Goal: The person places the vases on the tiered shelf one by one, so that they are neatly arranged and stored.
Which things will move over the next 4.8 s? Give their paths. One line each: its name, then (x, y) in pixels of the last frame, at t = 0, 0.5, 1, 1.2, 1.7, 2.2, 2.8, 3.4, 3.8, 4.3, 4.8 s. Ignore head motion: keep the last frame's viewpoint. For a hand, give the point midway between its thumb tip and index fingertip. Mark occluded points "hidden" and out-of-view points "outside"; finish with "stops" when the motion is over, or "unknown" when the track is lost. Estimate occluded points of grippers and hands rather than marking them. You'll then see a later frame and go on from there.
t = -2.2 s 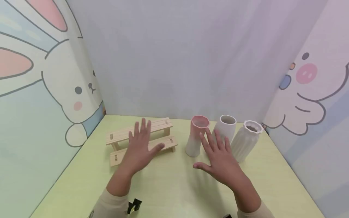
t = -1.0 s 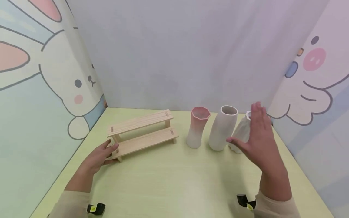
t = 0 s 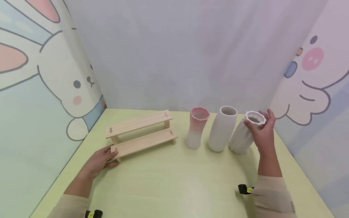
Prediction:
white ribbed vase: (244, 133) (243, 132) (242, 133) (244, 134) (251, 133) (250, 138) (236, 147) (213, 151) (202, 152) (185, 153) (171, 152)
right hand: (261, 115) (255, 116) (255, 116) (258, 116) (269, 113) (267, 114) (254, 120) (230, 126) (213, 131) (190, 134) (170, 132)

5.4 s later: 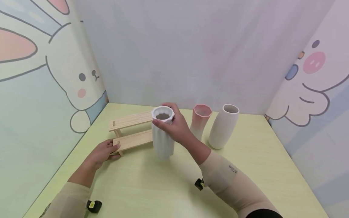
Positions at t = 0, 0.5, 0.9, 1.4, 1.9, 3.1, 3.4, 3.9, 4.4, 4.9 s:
white ribbed vase: (163, 133) (156, 124) (149, 119) (139, 117) (132, 118) (126, 124) stops
right hand: (157, 114) (149, 103) (142, 97) (130, 95) (121, 97) (115, 106) stops

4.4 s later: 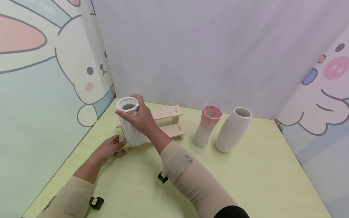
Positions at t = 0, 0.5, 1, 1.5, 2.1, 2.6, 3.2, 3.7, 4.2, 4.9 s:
right hand: (122, 104) (122, 104) (122, 104) (124, 105) (142, 113) (167, 121) (187, 125) (232, 114) (269, 106) (243, 107)

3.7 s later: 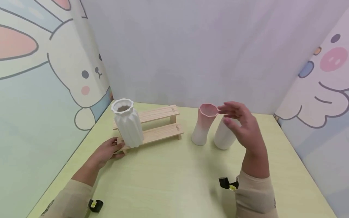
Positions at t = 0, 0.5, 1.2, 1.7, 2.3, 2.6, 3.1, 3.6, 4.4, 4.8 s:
smooth white vase: (226, 133) (226, 133) (226, 133) (230, 127) (231, 127) (232, 128) (234, 128) (239, 128) (237, 133) (229, 136)
right hand: (226, 111) (263, 101) (238, 104) (237, 106) (237, 108) (238, 108) (242, 108) (247, 106) (239, 109) (229, 113)

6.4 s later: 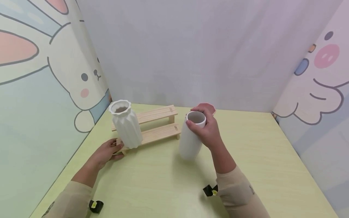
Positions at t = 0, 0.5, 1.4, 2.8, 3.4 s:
smooth white vase: (191, 136) (189, 130) (183, 120) (170, 108) (167, 110)
right hand: (190, 117) (187, 109) (180, 96) (165, 83) (162, 88)

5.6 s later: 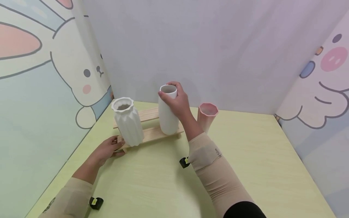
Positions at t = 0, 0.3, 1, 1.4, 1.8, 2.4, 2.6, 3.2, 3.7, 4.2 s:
right hand: (163, 87) (163, 87) (171, 79) (193, 69) (209, 82) (209, 103) stops

